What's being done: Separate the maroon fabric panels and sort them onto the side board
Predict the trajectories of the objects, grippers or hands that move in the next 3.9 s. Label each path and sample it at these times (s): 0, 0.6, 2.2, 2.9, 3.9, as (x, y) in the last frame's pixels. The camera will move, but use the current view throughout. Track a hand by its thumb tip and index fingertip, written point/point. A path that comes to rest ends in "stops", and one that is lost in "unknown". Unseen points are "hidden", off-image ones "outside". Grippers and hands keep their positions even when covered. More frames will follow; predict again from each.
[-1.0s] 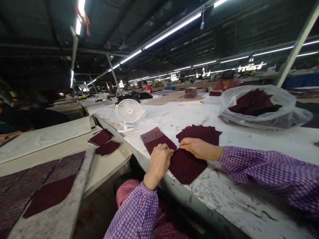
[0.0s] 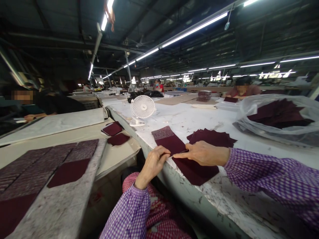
maroon fabric panel: (196, 168) (195, 167) (216, 138) stops
maroon fabric panel: (167, 139) (167, 139) (171, 140) (130, 135) (196, 169)
left hand: (169, 154)/(172, 155) (173, 162)/(175, 158) (168, 147)/(171, 150) (134, 134)/(133, 135) (186, 151)/(188, 153)
right hand: (191, 156)/(174, 155) (187, 154)/(188, 155) (183, 132)/(180, 135) (175, 146)/(172, 142) (197, 147)/(193, 146)

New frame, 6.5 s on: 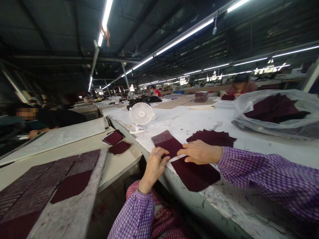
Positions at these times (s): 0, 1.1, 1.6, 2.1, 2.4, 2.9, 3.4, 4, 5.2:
maroon fabric panel: (195, 173) (219, 136) stops
maroon fabric panel: (167, 143) (164, 140) (138, 140) (185, 159) (195, 171) stops
left hand: (168, 157)/(170, 154) (156, 142)/(157, 142) (134, 138)/(134, 139) (187, 166)/(189, 170) (183, 154)/(185, 150) (185, 155)/(189, 155) (185, 154)/(189, 156) (184, 154)/(188, 157) (190, 148)/(191, 152)
right hand: (186, 160)/(178, 155) (173, 147)/(171, 146) (172, 147)/(169, 143) (187, 150)/(183, 143) (195, 156)/(185, 145) (196, 149)/(193, 151) (196, 152)/(196, 154) (198, 151)/(193, 151) (197, 153)/(190, 147)

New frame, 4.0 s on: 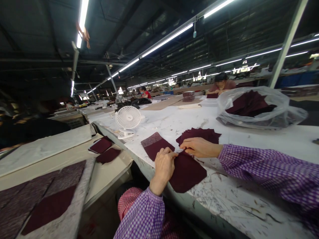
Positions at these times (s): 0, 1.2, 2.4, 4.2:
left hand: (174, 155)/(179, 157) (179, 148)/(181, 152) (178, 154)/(179, 151) (172, 155)/(175, 157)

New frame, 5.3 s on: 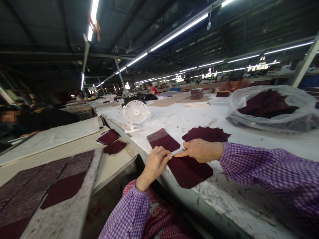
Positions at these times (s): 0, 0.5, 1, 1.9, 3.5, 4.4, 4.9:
maroon fabric panel: (190, 170) (190, 171) (189, 171) (189, 169) (210, 133) stops
maroon fabric panel: (162, 140) (162, 140) (162, 140) (162, 140) (152, 136) (187, 164) (189, 166)
left hand: (171, 156)/(172, 156) (168, 157)/(170, 160) (164, 158)/(167, 160) (166, 161)/(170, 160) (146, 138)/(148, 138) (183, 164)/(185, 168) (180, 151)/(183, 151)
right hand: (192, 154)/(175, 156) (191, 153)/(172, 157) (189, 153)/(171, 157) (186, 157)/(182, 154) (168, 145)/(165, 143) (187, 155)/(178, 144) (192, 144)/(189, 146)

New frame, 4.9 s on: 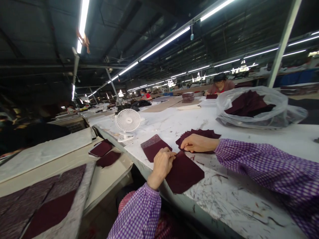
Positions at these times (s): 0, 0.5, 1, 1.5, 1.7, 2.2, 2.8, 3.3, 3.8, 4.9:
maroon fabric panel: (184, 172) (185, 172) (186, 172) (183, 173) (183, 174) (181, 175) (182, 173) (181, 171) (172, 177) (201, 141)
left hand: (174, 157)/(178, 156) (175, 156)/(178, 158) (175, 157)/(178, 160) (168, 160)/(171, 162) (166, 161)/(170, 162) (161, 163)/(163, 166) (166, 166)/(164, 162) (164, 165)/(163, 160) (155, 165)/(161, 158) (161, 158)/(161, 154)
right hand: (186, 149)/(183, 151) (185, 151)/(184, 153) (188, 149)/(184, 153) (186, 156)/(180, 160) (188, 157)/(175, 159) (181, 159)/(166, 161) (179, 162)/(171, 148) (179, 155)/(175, 149) (172, 162)/(163, 159) (202, 128)/(200, 128)

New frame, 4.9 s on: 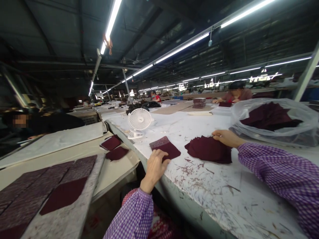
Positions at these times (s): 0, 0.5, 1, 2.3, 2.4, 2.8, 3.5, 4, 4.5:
maroon fabric panel: (165, 147) (165, 147) (139, 144) (197, 182) (197, 182) (197, 182) (197, 183) (195, 183) (193, 183)
left hand: (168, 160)/(169, 157) (163, 152)/(165, 153) (136, 147)/(135, 145) (185, 162)/(190, 163) (185, 162)/(190, 163) (186, 161)/(191, 163) (186, 163)/(192, 165) (176, 166)/(180, 170) (170, 166)/(172, 169)
right hand: (214, 135)/(211, 136) (190, 140)/(184, 140) (166, 150)/(164, 147) (197, 156)/(193, 158) (197, 157)/(193, 159) (197, 159)/(195, 161) (196, 161)/(192, 164) (199, 166)/(190, 168) (192, 167)/(179, 166)

